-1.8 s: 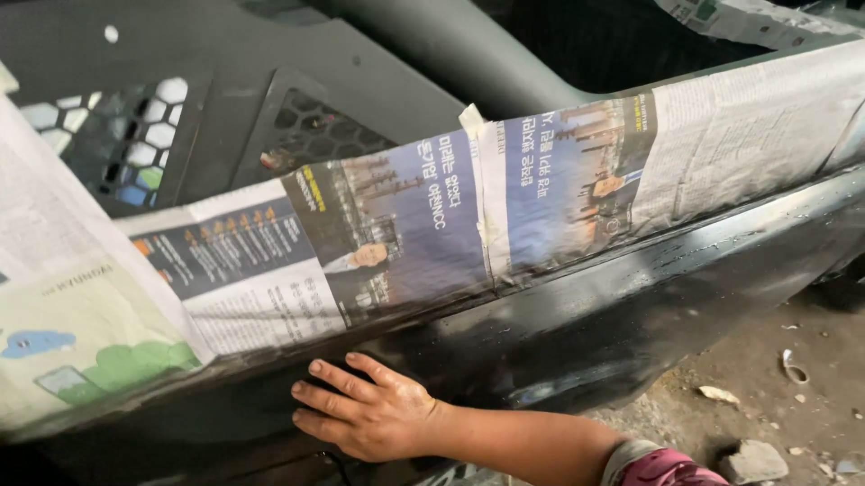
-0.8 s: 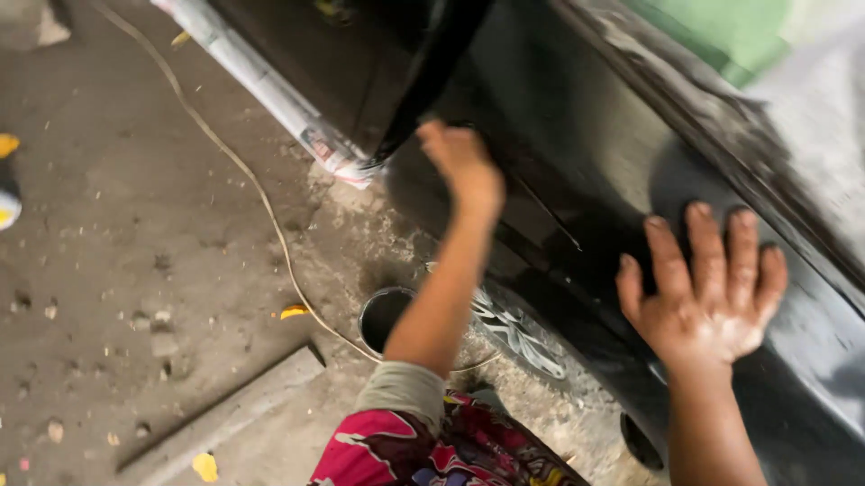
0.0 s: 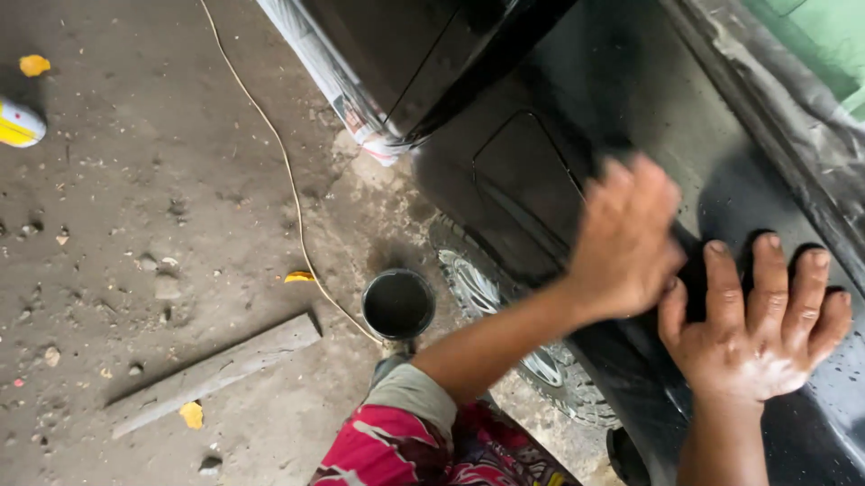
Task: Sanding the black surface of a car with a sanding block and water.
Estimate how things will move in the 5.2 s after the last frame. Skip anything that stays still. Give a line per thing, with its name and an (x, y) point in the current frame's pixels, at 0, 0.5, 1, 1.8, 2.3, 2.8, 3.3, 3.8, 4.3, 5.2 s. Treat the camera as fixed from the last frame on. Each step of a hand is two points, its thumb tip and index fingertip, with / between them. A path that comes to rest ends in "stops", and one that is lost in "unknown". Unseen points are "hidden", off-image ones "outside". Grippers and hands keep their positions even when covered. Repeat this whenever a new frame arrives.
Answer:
gray sandpaper piece: hidden (549, 82) (585, 65) (553, 118) (605, 271) (200, 484) (134, 387) (116, 279) (139, 270) (159, 275)
black water bucket: (399, 304) (399, 304) (399, 304) (399, 304) (399, 304) (399, 304) (399, 304) (399, 304) (399, 304) (352, 245)
left hand: (635, 202)/(613, 148) (587, 141)/(573, 87) (610, 159)/(621, 105) (576, 181)/(535, 129) (621, 321)/(609, 268) (223, 481)/outside (144, 388)/(147, 377) (118, 283)/(126, 280) (128, 274)/(138, 275) (156, 279)/(156, 283)
right hand: (680, 289)/(716, 263) (672, 291)/(699, 258) (684, 296)/(708, 280) (701, 329)/(707, 315) (766, 338)/(752, 320) (493, 374)/(499, 367) (424, 409)/(431, 403) (359, 374)/(372, 376) (370, 332)/(378, 336) (383, 270)/(385, 275)

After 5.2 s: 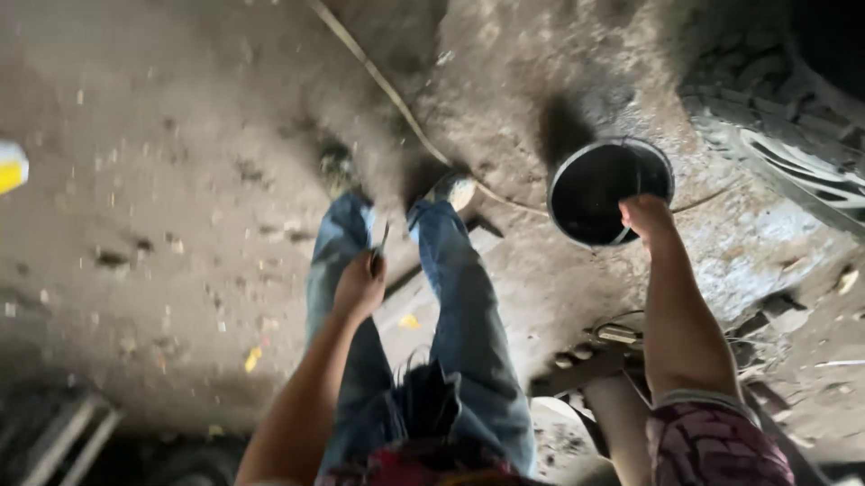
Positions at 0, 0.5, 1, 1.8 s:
gray sandpaper piece: (380, 248) (378, 188) (381, 172) (579, 90)
black water bucket: (610, 192) (552, 96) (537, 83) (537, 83)
left hand: (384, 258)/(378, 257) (381, 194)/(377, 182) (387, 175)/(386, 164) (425, 212)/(423, 206)
right hand: (619, 202)/(620, 208) (601, 70)/(605, 85) unknown

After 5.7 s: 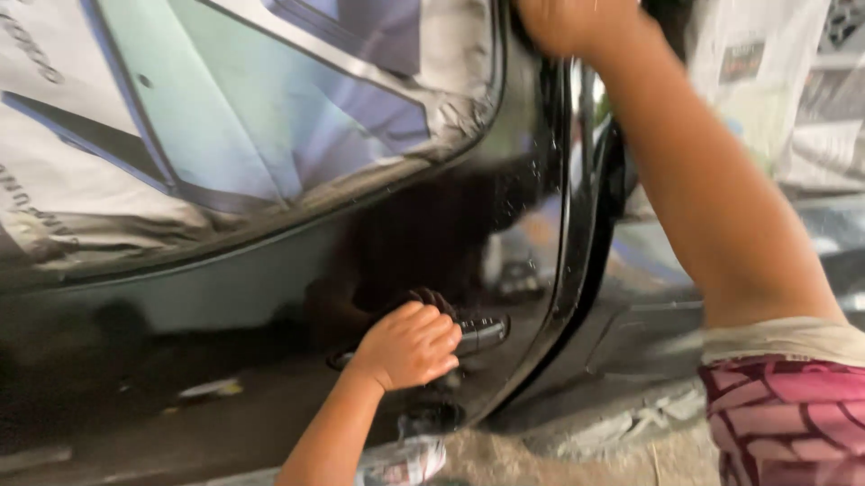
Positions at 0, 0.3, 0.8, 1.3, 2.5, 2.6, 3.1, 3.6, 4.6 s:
gray sandpaper piece: hidden hidden hidden hidden (581, 253) (604, 176) (631, 166) hidden hidden
left hand: (454, 369)/(450, 343) (450, 357)/(446, 333) (448, 356)/(442, 333) (438, 351)/(438, 326) (454, 362)/(455, 334) (458, 363)/(459, 334) (466, 371)/(466, 344) (461, 382)/(461, 351) (434, 384)/(434, 357)

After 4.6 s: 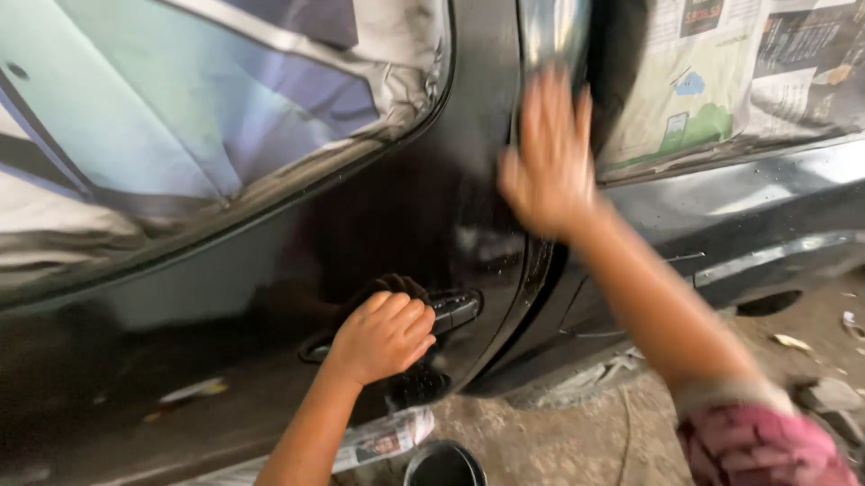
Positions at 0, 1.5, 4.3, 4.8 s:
left hand: (431, 340)/(427, 316) (569, 102)/(591, 8) unknown
right hand: (505, 162)/(532, 93) (572, 278)/(563, 240) (549, 249)/(544, 223) (555, 246)/(553, 218)

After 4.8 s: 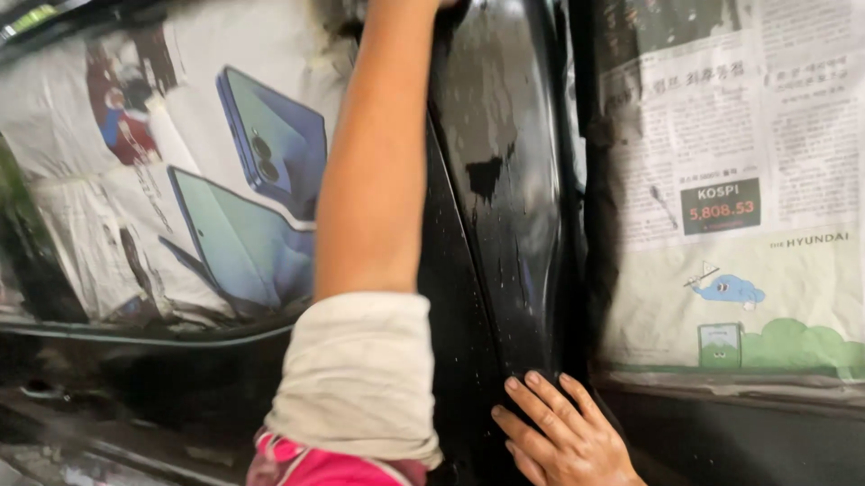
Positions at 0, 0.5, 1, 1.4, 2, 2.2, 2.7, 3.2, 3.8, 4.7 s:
gray sandpaper piece: hidden hidden (467, 222) (429, 364) (485, 365) (484, 341) (482, 282) (568, 315) (553, 297) (499, 268)
right hand: (515, 443)/(502, 410) (506, 435)/(495, 406) (523, 438)/(506, 412) (531, 443)/(534, 400) (543, 453)/(547, 409) (548, 462)/(574, 413) outside/(582, 433) (595, 478)/(604, 427) outside/(595, 485) (568, 380)/(564, 351)

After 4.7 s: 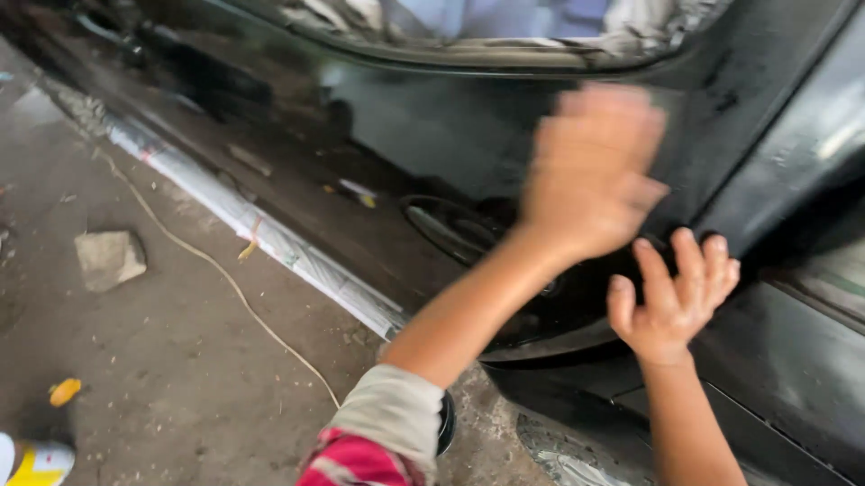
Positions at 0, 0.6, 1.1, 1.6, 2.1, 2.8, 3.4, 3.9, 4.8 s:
gray sandpaper piece: (646, 111) (733, 173) (599, 181) (591, 183) (709, 175) (530, 156) (485, 157) (537, 204) (639, 298)
left hand: (654, 193)/(648, 111) (686, 199)/(723, 135) (596, 220)/(568, 148) (599, 240)/(581, 176) (674, 224)/(709, 153) (534, 205)/(542, 144) (490, 196)/(498, 137) (521, 233)/(589, 235) (587, 311)/(638, 316)
right hand: (624, 273)/(642, 244) (647, 276)/(664, 260) (651, 274)/(676, 243) (661, 279)/(683, 247) (676, 277)/(705, 249) (685, 285)/(710, 255) (684, 271)/(745, 258) (702, 300)/(744, 278) (742, 344)/(764, 327)

